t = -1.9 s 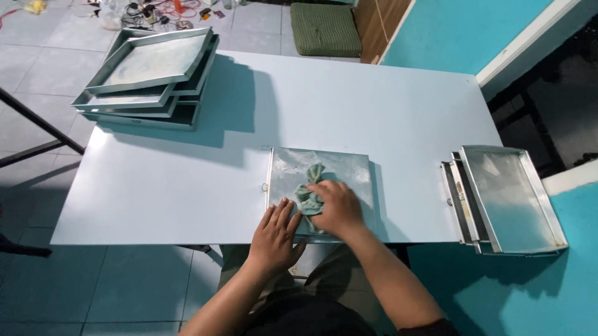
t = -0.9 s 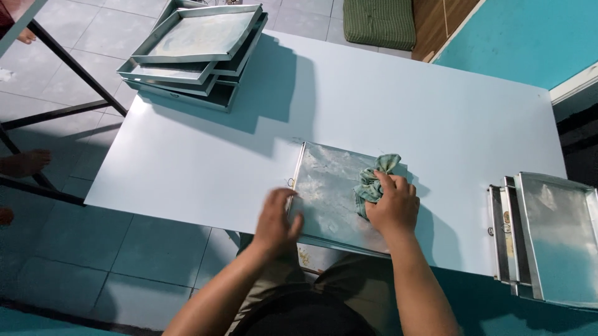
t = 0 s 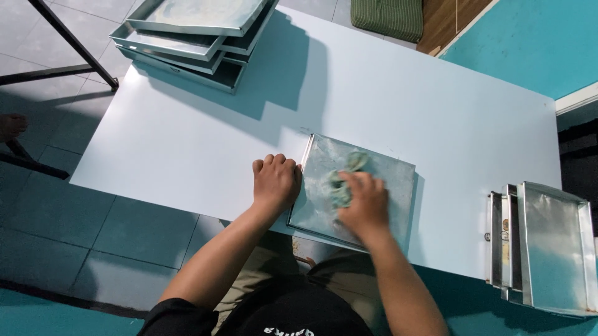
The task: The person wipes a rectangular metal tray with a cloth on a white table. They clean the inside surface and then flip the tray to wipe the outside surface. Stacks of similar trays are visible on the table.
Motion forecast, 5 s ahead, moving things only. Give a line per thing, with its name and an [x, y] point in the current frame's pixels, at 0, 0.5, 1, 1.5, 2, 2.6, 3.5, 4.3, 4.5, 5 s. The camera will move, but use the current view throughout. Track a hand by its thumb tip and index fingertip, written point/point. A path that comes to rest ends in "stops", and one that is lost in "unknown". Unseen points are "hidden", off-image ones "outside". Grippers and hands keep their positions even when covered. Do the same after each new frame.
green cloth: [346, 183] [323, 159] [342, 218] [321, 214] [380, 222] [319, 172] [363, 138] [420, 177] [376, 191] [410, 184]
right hand: [350, 204]/[341, 175] [326, 178]/[321, 150] [361, 242]/[338, 213] [331, 239]/[311, 211] [387, 242]/[378, 218] [326, 195]/[315, 169] [367, 150]/[368, 129] [416, 190]/[426, 168] [368, 220]/[363, 187] [409, 196]/[416, 172]

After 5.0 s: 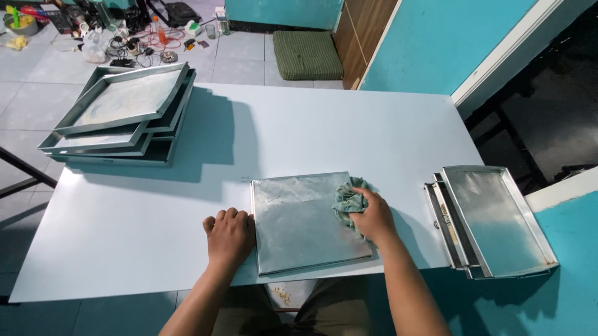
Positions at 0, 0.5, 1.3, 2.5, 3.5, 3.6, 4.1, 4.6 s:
green cloth: [350, 201] [347, 203] [363, 253] [341, 194] [301, 183] [299, 177] [321, 179] [331, 218]
left hand: [250, 216]/[245, 226] [306, 262]/[293, 221] [313, 265]/[302, 222] [309, 276]/[302, 229] [311, 270]/[298, 226] [311, 269]/[300, 226] [312, 269]/[300, 226] [313, 273]/[301, 235]
right hand: [353, 212]/[352, 189] [348, 213]/[347, 193] [362, 265]/[364, 239] [341, 179]/[336, 171] [258, 213]/[247, 205] [256, 190]/[245, 178] [323, 189]/[319, 164] [325, 240]/[309, 220]

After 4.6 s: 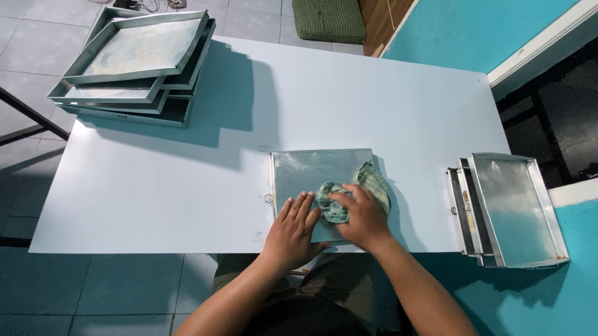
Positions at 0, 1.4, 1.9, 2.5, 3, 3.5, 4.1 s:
green cloth: [351, 196] [331, 190] [319, 217] [316, 218] [367, 204] [314, 215] [344, 203]
left hand: [330, 248]/[320, 211] [266, 194]/[262, 200] [265, 196]/[260, 201] [267, 195]/[260, 201] [266, 195]/[260, 200] [268, 196]/[260, 202] [261, 197]/[260, 206]
right hand: [343, 217]/[329, 196] [311, 214]/[315, 179] [323, 236]/[309, 212] [296, 239]/[280, 216] [362, 222]/[364, 195] [293, 242]/[279, 216] [312, 216]/[318, 190]

